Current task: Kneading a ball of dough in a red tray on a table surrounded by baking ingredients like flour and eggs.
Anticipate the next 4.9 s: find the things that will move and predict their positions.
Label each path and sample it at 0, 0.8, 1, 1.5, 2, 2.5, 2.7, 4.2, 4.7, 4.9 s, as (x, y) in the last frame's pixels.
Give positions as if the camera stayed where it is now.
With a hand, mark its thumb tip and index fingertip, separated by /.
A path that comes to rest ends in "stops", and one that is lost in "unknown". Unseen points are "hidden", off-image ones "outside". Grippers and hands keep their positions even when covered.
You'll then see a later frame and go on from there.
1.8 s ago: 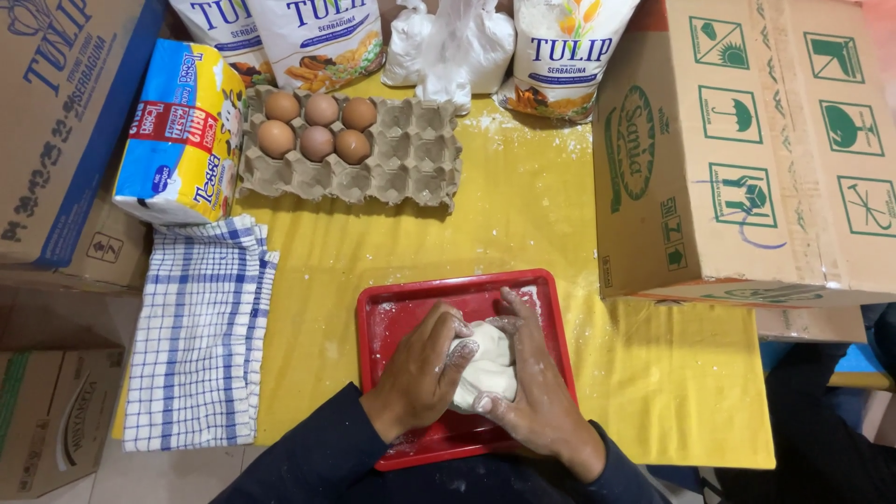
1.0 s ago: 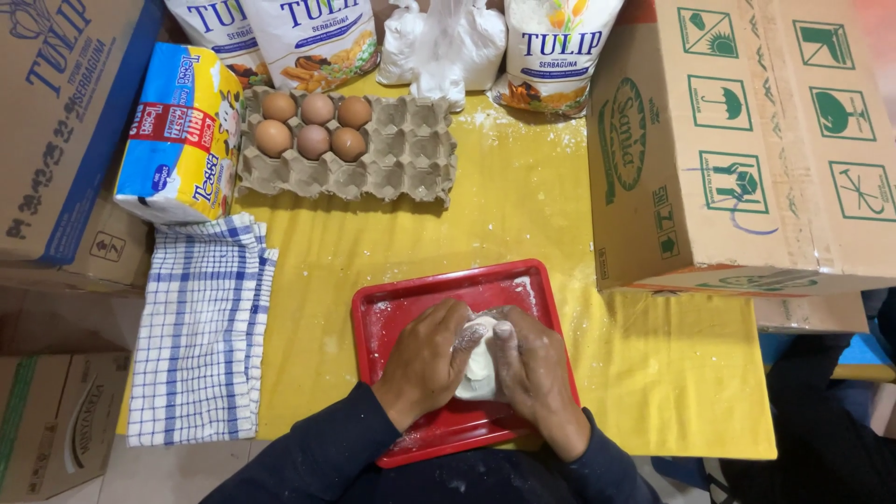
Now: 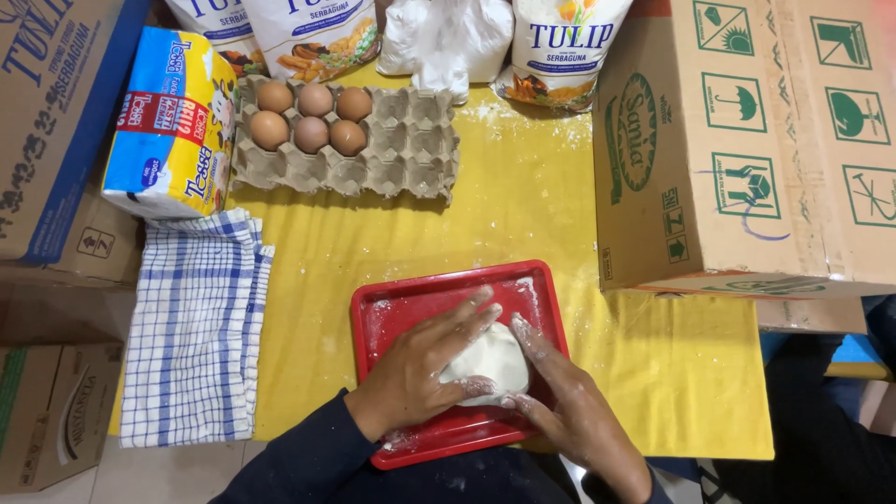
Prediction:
white dough ball: (486, 365) (489, 359) (485, 363) (481, 362) (479, 373) (493, 416) (487, 433) (657, 428) (485, 364) (481, 365)
left hand: (492, 389)/(495, 310) (497, 338)/(482, 307) (497, 338)/(493, 321) (481, 424)/(482, 310) (468, 409)/(481, 315) (492, 391)/(514, 346) (487, 455)/(476, 297) (383, 371)/(437, 298) (480, 405)/(483, 317) (456, 375)/(461, 308)
right hand: (510, 397)/(515, 330) (514, 405)/(525, 337) (522, 396)/(525, 346) (504, 413)/(519, 332) (509, 431)/(518, 336) (565, 451)/(559, 312) outside/(538, 371) (495, 425)/(515, 322) (493, 431)/(518, 320) (488, 465)/(489, 359)

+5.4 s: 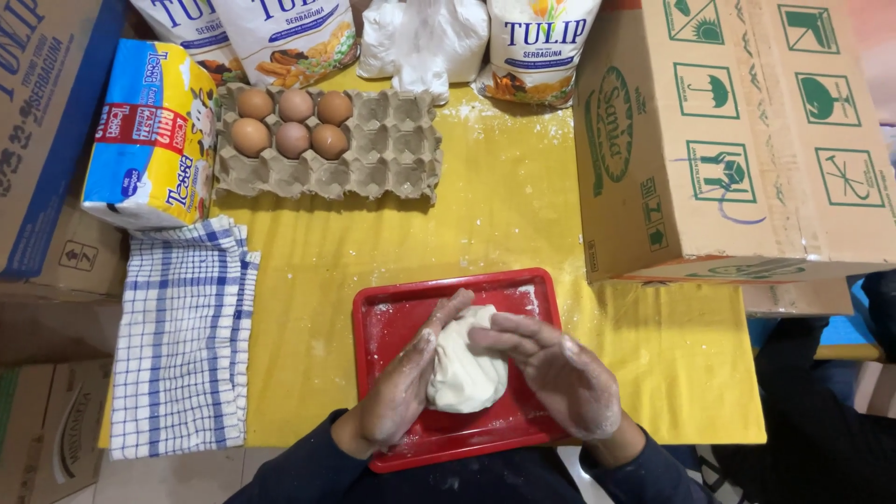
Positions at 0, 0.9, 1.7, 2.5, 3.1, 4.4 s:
white dough ball: (465, 361) (468, 376) stops
left hand: (433, 336)/(469, 293) (453, 337)/(462, 287) (459, 327)/(467, 341) (480, 387)/(482, 319) (460, 391)/(444, 307) (465, 418)/(460, 330)
right hand: (564, 347)/(491, 315) (519, 409)/(466, 332) (466, 397)/(485, 299) (505, 377)/(481, 322) (468, 421)/(472, 329) (459, 433)/(468, 329)

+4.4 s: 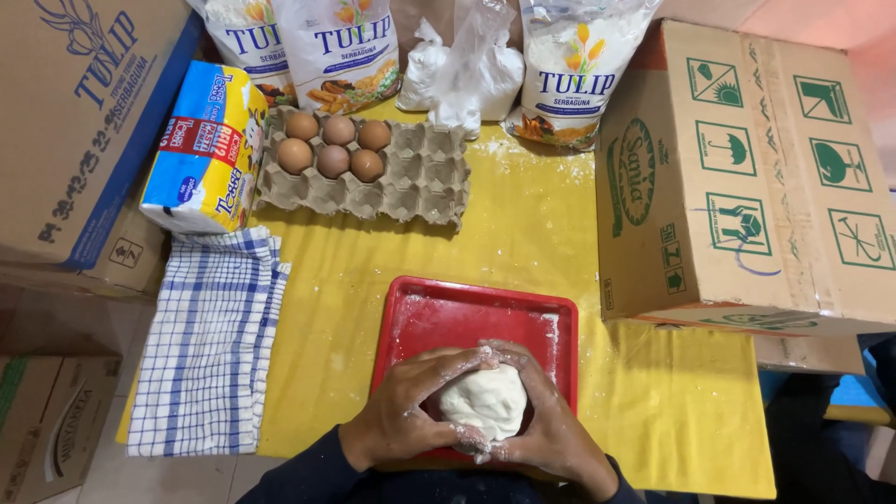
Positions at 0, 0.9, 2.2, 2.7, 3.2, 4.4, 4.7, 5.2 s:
white dough ball: (482, 402) (490, 360) (489, 367) (484, 360) (482, 362) (485, 366) (490, 371) (482, 367)
left hand: (481, 441)/(482, 354) (466, 414)/(482, 361) (475, 417)/(468, 357) (473, 403)/(456, 375) (484, 386)/(466, 305) (490, 375)/(467, 308) (481, 362)/(482, 324) (467, 384)/(460, 321)
right hand: (473, 456)/(486, 355) (491, 413)/(511, 360) (499, 436)/(520, 352) (514, 395)/(506, 318) (509, 420)/(518, 318) (510, 369)/(510, 326) (502, 358)/(511, 332) (501, 412)/(499, 339)

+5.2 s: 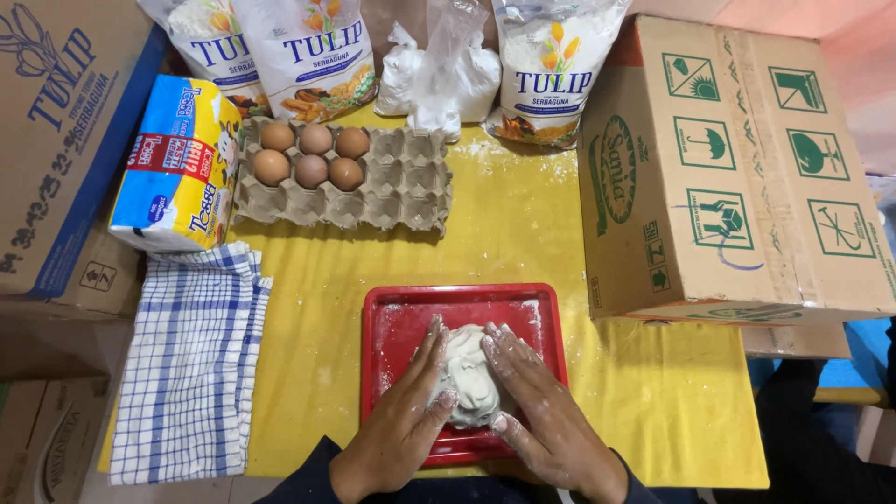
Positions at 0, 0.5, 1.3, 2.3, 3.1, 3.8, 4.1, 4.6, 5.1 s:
left hand: (454, 394)/(445, 329) (414, 370)/(436, 317) (447, 393)/(455, 340) (485, 429)/(487, 347) (488, 388)/(466, 319) (464, 424)/(457, 321) (466, 438)/(460, 321) (467, 407)/(464, 316) (464, 407)/(458, 317)
right hand: (489, 421)/(485, 346) (564, 383)/(530, 333) (524, 373)/(516, 335) (511, 419)/(509, 364) (483, 372)/(482, 318) (461, 381)/(477, 313) (487, 398)/(480, 312) (477, 412)/(480, 318) (488, 370)/(481, 317)

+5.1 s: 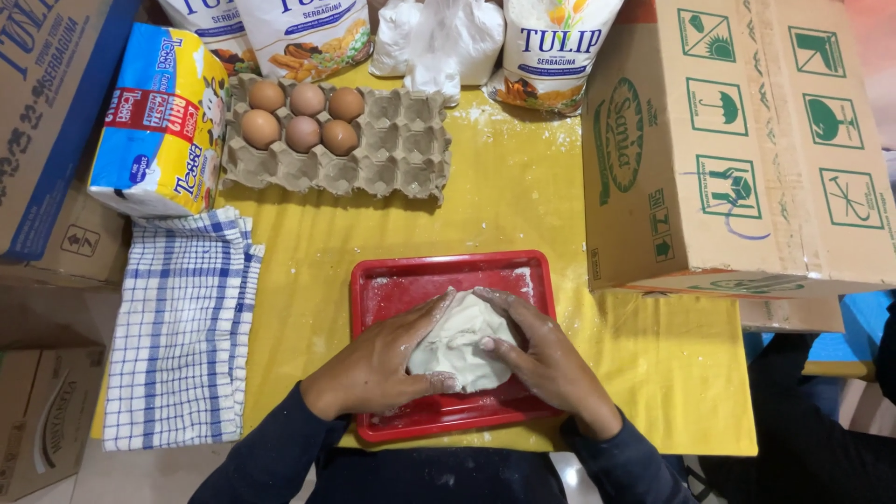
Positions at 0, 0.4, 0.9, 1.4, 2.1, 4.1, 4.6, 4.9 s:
white dough ball: (463, 343) (467, 341) (466, 344) (470, 358) (467, 370) (475, 396) (491, 373) (503, 347)
left hand: (460, 380)/(456, 290) (462, 382)/(453, 291) (462, 390)/(452, 281) (446, 402)/(466, 322) (445, 400)/(460, 322) (431, 380)/(467, 296) (482, 401)/(472, 288) (478, 404)/(459, 302)
right hand: (485, 344)/(479, 291) (500, 349)/(513, 283) (479, 375)/(488, 304) (478, 413)/(477, 301) (482, 430)/(475, 332) (568, 406)/(532, 286) (503, 401)/(466, 332) (491, 381)/(501, 318)

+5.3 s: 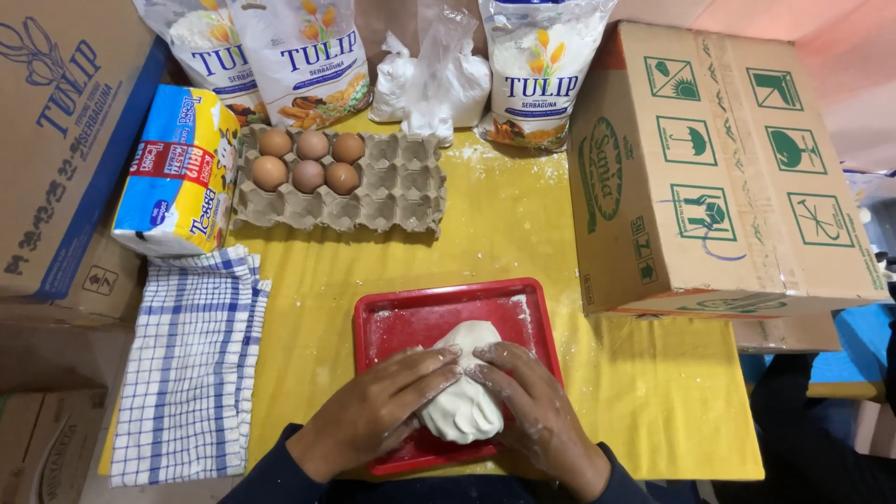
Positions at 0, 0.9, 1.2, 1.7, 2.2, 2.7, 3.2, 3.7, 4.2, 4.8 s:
white dough ball: (465, 382) (473, 369) (469, 381) (467, 378) (477, 376) (479, 377) (483, 386) (478, 393) (475, 380) (445, 367)
red plastic tray: (458, 375) (458, 375) (458, 375) (458, 375) (458, 375) (458, 375) (458, 375) (458, 375) (434, 351) (437, 349)
left hand: (431, 415)/(457, 371) (476, 397)/(465, 340) (468, 414)/(458, 353) (469, 427)/(466, 362) (481, 370)/(470, 319) (477, 366)/(461, 320) (485, 395)/(482, 350) (473, 366)/(466, 373) (452, 367)/(469, 353) (433, 380)/(443, 301)
right hand: (470, 412)/(479, 363) (486, 418)/(508, 352) (484, 432)/(504, 366) (486, 407)/(495, 332) (492, 360)/(492, 318) (505, 368)/(504, 324) (500, 386)/(492, 323) (498, 385)/(492, 321) (509, 387)/(501, 314) (409, 461)/(453, 326)

